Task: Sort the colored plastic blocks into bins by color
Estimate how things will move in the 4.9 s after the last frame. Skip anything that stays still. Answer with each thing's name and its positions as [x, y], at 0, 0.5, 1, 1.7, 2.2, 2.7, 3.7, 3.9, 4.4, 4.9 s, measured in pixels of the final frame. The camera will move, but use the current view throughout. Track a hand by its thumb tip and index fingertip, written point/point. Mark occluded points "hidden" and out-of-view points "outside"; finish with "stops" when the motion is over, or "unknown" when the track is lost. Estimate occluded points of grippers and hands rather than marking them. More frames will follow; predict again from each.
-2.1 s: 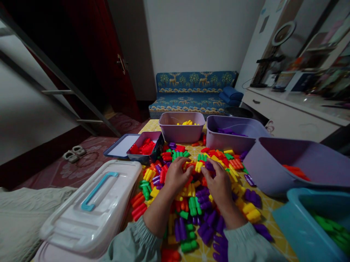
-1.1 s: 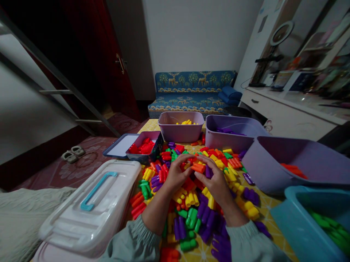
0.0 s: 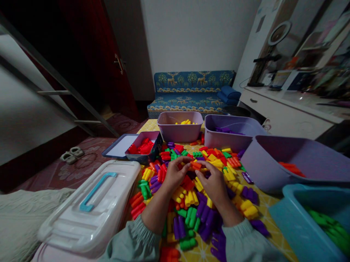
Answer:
orange plastic block: hidden hidden hidden hidden [190, 179] [196, 165] stops
left hand: [190, 163]/[193, 160] [187, 165]/[193, 162] [189, 165]/[193, 163] [189, 163]/[192, 160] [183, 155]/[188, 156] [194, 164]/[195, 160] stops
right hand: [198, 169]/[196, 163] [197, 168]/[196, 164] [201, 166]/[201, 161] [203, 163]/[203, 160] [194, 180]/[184, 172] [198, 163]/[195, 165] [192, 167]/[194, 164] stops

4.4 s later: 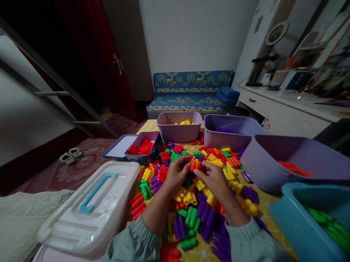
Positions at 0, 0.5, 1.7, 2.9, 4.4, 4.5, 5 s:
orange plastic block: [195, 165] [195, 164] [277, 151] hidden hidden hidden hidden
red plastic block: hidden hidden hidden hidden [178, 162] [177, 162] [173, 167]
left hand: [192, 163]/[194, 158] [193, 164]/[192, 156] [194, 166]/[194, 158] [193, 166]/[194, 158] [183, 167]/[184, 161] [186, 162]/[184, 154] [175, 150]/[179, 153]
right hand: [193, 170]/[194, 169] [195, 168]/[194, 166] [276, 155]/[265, 154] [279, 154]/[266, 155] [190, 172]/[186, 170] [190, 170]/[188, 165] [189, 171]/[188, 164]

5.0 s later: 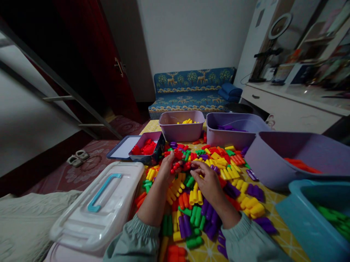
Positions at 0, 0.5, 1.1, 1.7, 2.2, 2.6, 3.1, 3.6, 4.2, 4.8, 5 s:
red plastic block: [176, 167] [181, 171] [177, 161] [173, 151] [151, 146] hidden hidden hidden hidden hidden hidden
red plastic block: [189, 166] [191, 167] [192, 159] [204, 163] [203, 163] hidden hidden hidden hidden hidden hidden
red plastic block: hidden hidden hidden [187, 172] [187, 172] [185, 172] [156, 145] hidden hidden hidden hidden
left hand: [178, 149]/[182, 152] [190, 157]/[188, 166] [190, 159]/[191, 149] [181, 151]/[174, 145] [157, 145]/[150, 140] [190, 179]/[193, 171] [159, 144]/[159, 144] [150, 146]/[148, 144] [151, 147]/[149, 145] [186, 171]/[187, 161] [187, 171]/[187, 160]
right hand: [192, 171]/[191, 163] [192, 171]/[188, 162] [192, 171]/[193, 153] [200, 165]/[199, 160] [201, 165]/[200, 158] [201, 164]/[200, 159] [200, 165]/[199, 161] [200, 165]/[199, 162] [200, 166]/[199, 162] [199, 166]/[198, 161] [198, 169]/[195, 160]

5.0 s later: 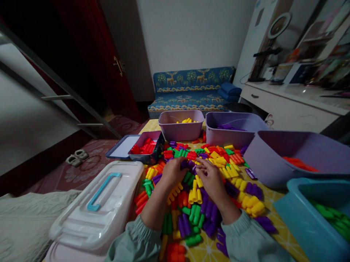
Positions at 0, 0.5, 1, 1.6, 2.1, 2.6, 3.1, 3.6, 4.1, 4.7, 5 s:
purple plastic block: [188, 165] [192, 165] [196, 161] [215, 130] hidden hidden hidden hidden hidden hidden hidden
red plastic block: hidden hidden hidden hidden hidden hidden hidden [174, 161] [180, 157] [174, 149] [146, 142]
left hand: [186, 170]/[187, 160] [187, 168]/[192, 160] [197, 166]/[196, 149] [213, 132]/[215, 126] [189, 158]/[193, 153] [183, 162]/[188, 159] [173, 160]/[174, 149] [174, 162]/[177, 156] [182, 158]/[183, 155] [173, 151]/[173, 148] [147, 145]/[144, 140]
right hand: [197, 168]/[195, 159] [195, 173]/[192, 157] [199, 164]/[198, 159] [217, 132]/[218, 135] [231, 159]/[221, 157] unknown

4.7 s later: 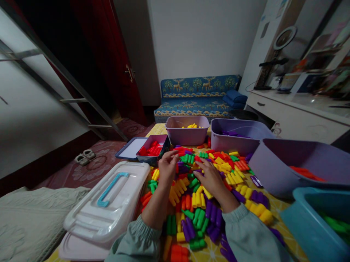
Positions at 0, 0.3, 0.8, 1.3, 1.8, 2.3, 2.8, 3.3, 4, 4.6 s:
red plastic block: [180, 152] [154, 144] hidden hidden hidden hidden hidden hidden hidden hidden
green plastic block: hidden hidden hidden [189, 167] [187, 167] [199, 160] outside hidden hidden hidden
left hand: [179, 154]/[179, 151] [154, 148]/[152, 143] [181, 156]/[180, 148] [188, 170]/[194, 162] [187, 170]/[192, 169] [194, 161]/[196, 156] [190, 161]/[193, 159] [191, 168]/[194, 167] [195, 178]/[199, 166] [201, 171]/[202, 162]
right hand: [196, 171]/[195, 162] [195, 170]/[194, 162] [197, 170]/[194, 162] [197, 172]/[193, 162] [196, 170]/[194, 161] [200, 164]/[196, 159] outside [252, 142]/[247, 140] [205, 174]/[202, 165] [198, 166]/[204, 164]

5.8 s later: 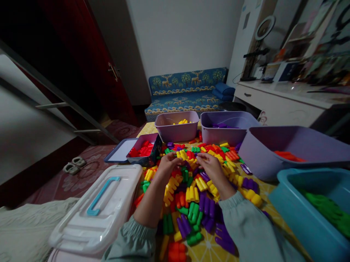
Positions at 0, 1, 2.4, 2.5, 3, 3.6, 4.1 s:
purple plastic block: hidden hidden [177, 164] [178, 164] [179, 165] [182, 160] [186, 160]
left hand: [184, 159]/[181, 155] [181, 140]/[182, 137] [180, 165]/[176, 159] [182, 167]/[180, 160] [180, 166]/[183, 159] [185, 160]/[186, 156] [186, 162]/[188, 155]
right hand: [196, 157]/[196, 155] [197, 159]/[195, 158] [192, 164]/[191, 161] [192, 164]/[191, 161] [191, 164]/[191, 162] [192, 164]/[190, 161] [191, 164]/[189, 159]

